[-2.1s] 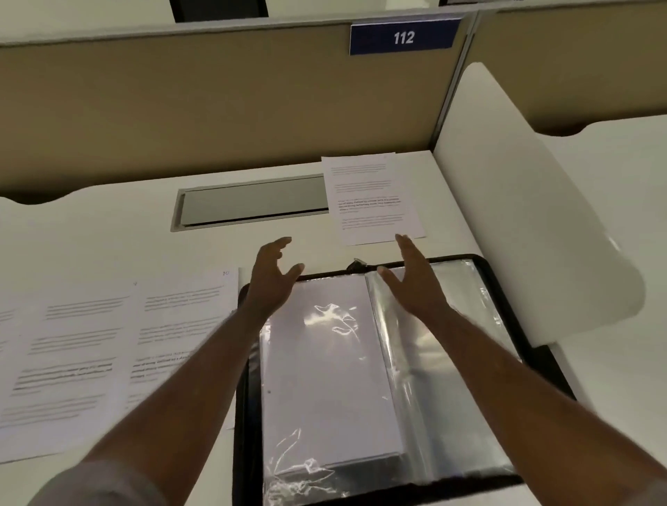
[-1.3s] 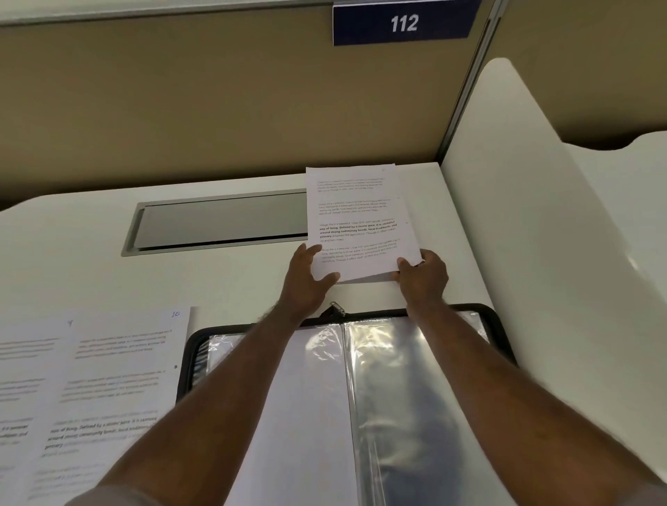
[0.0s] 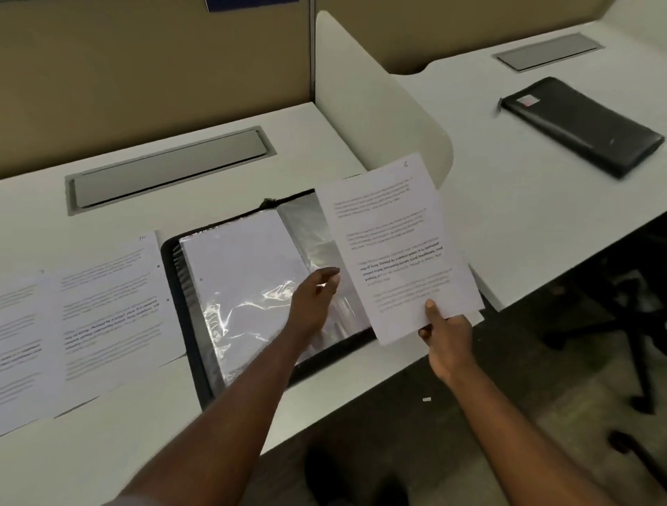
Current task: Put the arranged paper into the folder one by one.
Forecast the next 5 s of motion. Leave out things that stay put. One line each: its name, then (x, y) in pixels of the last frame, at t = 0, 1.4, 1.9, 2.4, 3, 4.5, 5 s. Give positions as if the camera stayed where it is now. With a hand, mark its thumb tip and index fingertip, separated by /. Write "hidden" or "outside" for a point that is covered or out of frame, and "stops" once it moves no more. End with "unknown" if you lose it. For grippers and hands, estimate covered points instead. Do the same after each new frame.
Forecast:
printed paper sheet numbered 6: (396, 248) (514, 318) (501, 342) (493, 356) (449, 361) (410, 376) (411, 366)
clear plastic folder sleeve: (323, 256) (374, 267) (373, 272) (365, 263) (360, 252) stops
left hand: (335, 277)/(338, 272) (383, 264)/(378, 263) (397, 259)/(387, 256) (412, 261)/(393, 251) (412, 263)/(408, 255) (411, 262)/(419, 243) (423, 264)/(424, 247)
right hand: (427, 303)/(433, 294) (548, 387)/(551, 376) (538, 411)/(546, 404) (524, 437)/(527, 427) (480, 450)/(482, 441) (435, 451)/(436, 445) (431, 429)/(433, 426)

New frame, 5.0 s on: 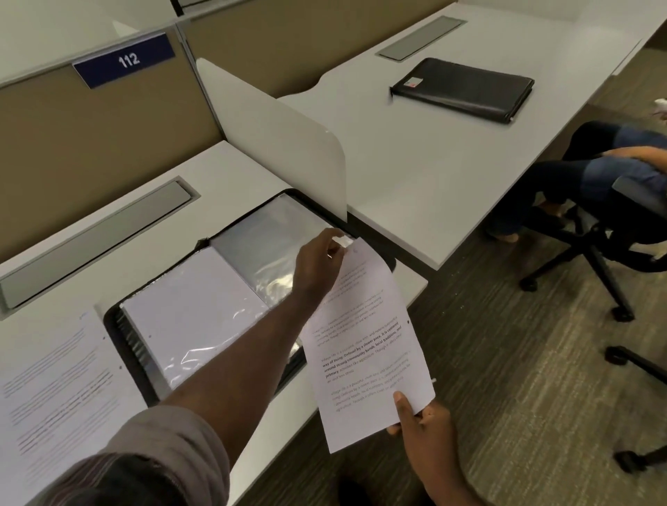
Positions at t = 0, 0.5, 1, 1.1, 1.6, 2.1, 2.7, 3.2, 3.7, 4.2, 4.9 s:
printed paper sheet numbered 6: (362, 344) (374, 346) (372, 355) (373, 351) (375, 349) (364, 343) (367, 346) (366, 344) (357, 336) (315, 297) (283, 264)
clear plastic folder sleeve: (287, 261) (293, 268) (295, 270) (294, 271) (291, 264) (292, 266) (293, 267) (298, 267) (294, 265) (301, 269) (288, 264)
left hand: (346, 249)/(343, 233) (333, 282)/(329, 272) (332, 277)/(333, 277) (331, 271)/(331, 273) (325, 250)/(325, 252) (332, 252)/(329, 248) (338, 264)/(337, 261) (350, 264)/(350, 264) (350, 263)/(349, 262) (353, 268)/(351, 267) (339, 260)/(332, 258)
right hand: (396, 397)/(398, 393) (450, 354)/(413, 344) (379, 278)/(377, 276) (370, 266)/(367, 274) (334, 255)/(344, 263) (340, 248)/(342, 252) (411, 332)/(414, 318) (427, 362)/(423, 373) (416, 348)/(412, 353) (376, 314)/(375, 321) (331, 267)/(333, 274)

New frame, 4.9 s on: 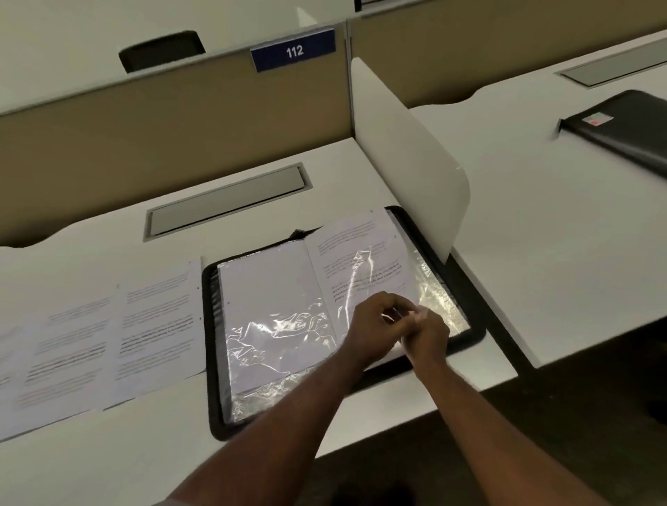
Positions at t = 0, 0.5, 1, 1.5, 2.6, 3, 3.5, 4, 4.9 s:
printed paper sheet numbered 6: (363, 280) (334, 260) (265, 303) stops
printed paper sheet numbered 7: hidden outside outside outside outside outside outside outside (254, 318)
clear plastic folder sleeve: (367, 284) (335, 269) (266, 316) stops
left hand: (418, 316)/(411, 310) (317, 295)/(325, 289) (107, 392)/(119, 377) outside outside outside outside outside (184, 349)/(198, 347)
right hand: (408, 312)/(407, 319) (336, 326)/(337, 300) (211, 430)/(203, 394) (27, 432)/(45, 387) outside outside outside outside (273, 376)/(290, 366)

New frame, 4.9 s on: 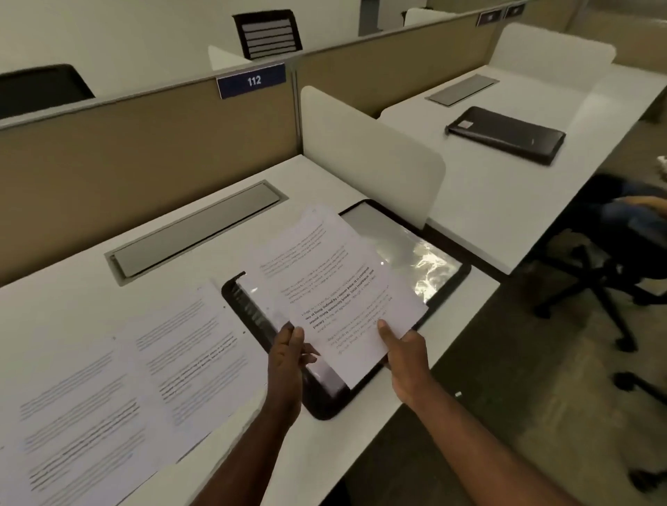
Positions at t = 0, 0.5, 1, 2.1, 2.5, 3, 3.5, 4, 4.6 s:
printed paper sheet numbered 7: (333, 292) (399, 266) (475, 259) (499, 260) (509, 281) (510, 289) (510, 288) (522, 284) (529, 288)
clear plastic folder sleeve: (401, 250) (401, 250) (401, 250) (370, 271) (370, 272) (367, 273) stops
left hand: (303, 326)/(310, 323) (373, 286)/(377, 278) (449, 289)/(420, 264) (409, 250)/(407, 247) (426, 248)/(407, 248) (412, 252)/(402, 240) (421, 256)/(418, 249) (421, 254)/(413, 249) (419, 259)/(421, 252)
right hand: (379, 324)/(381, 316) (444, 295)/(447, 289) (518, 284)/(518, 278) (543, 291)/(544, 286) (550, 319)/(550, 315) (548, 331)/(557, 322) (550, 329)/(555, 319) (561, 323)/(574, 312) (569, 328)/(580, 316)

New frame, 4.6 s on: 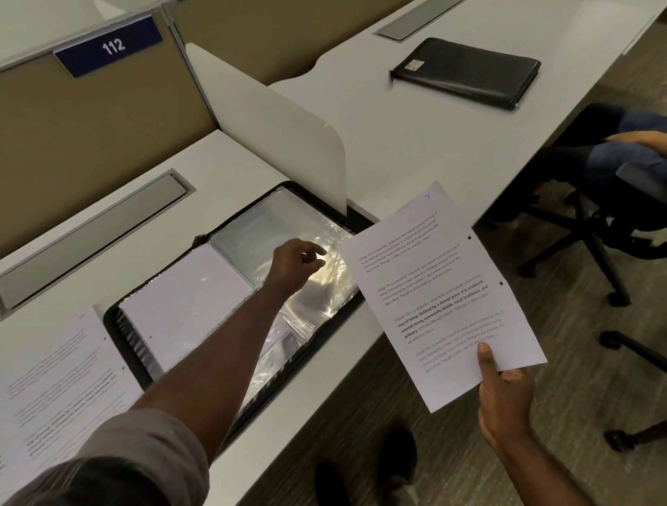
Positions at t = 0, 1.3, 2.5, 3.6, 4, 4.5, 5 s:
printed paper sheet numbered 7: (441, 295) (416, 340) (366, 366) (368, 354) (371, 351) stops
clear plastic folder sleeve: (292, 266) (285, 254) (275, 264) (284, 266) (291, 264) (297, 261) (300, 257)
left hand: (321, 262)/(323, 254) (323, 278)/(356, 247) (327, 277)/(329, 250) (340, 274)/(338, 256) (344, 281)/(340, 267) (344, 267)/(346, 270) (345, 262)/(347, 261)
right hand: (481, 348)/(492, 334) (451, 411)/(455, 403) (404, 442)/(406, 419) (398, 409)/(402, 402) (407, 391)/(409, 366) (374, 279)/(371, 266) (354, 263)/(353, 264)

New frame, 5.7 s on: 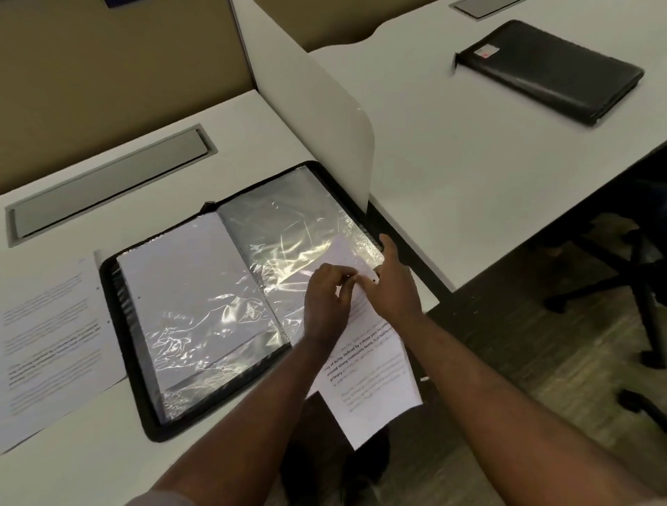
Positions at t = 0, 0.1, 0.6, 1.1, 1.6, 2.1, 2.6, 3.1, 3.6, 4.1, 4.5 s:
printed paper sheet numbered 7: (354, 344) (361, 342) (367, 338) (343, 317) (354, 325) (349, 316) (311, 263) (291, 238) (268, 239) (199, 295) (199, 295)
clear plastic folder sleeve: (302, 250) (305, 251) (303, 256) (301, 256) (298, 256) (304, 256) (304, 256) (291, 240) (269, 247) (203, 309) (203, 309)
left hand: (352, 279)/(354, 275) (351, 277)/(352, 275) (348, 279)/(349, 275) (343, 285)/(344, 281) (339, 277)/(339, 271) (354, 266)/(354, 260) (355, 269)/(352, 265) (348, 267)/(348, 265) (260, 267)/(263, 259) (68, 386)/(33, 386) outside
right hand: (353, 277)/(380, 235) (355, 285)/(382, 244) (398, 402)/(399, 397) (363, 375)/(361, 376) (384, 388)/(385, 390) (380, 371)/(378, 367) (345, 317)/(354, 308) (339, 283)/(334, 275) (284, 274)/(283, 259) (138, 398)/(130, 352) (15, 433)/(11, 386)

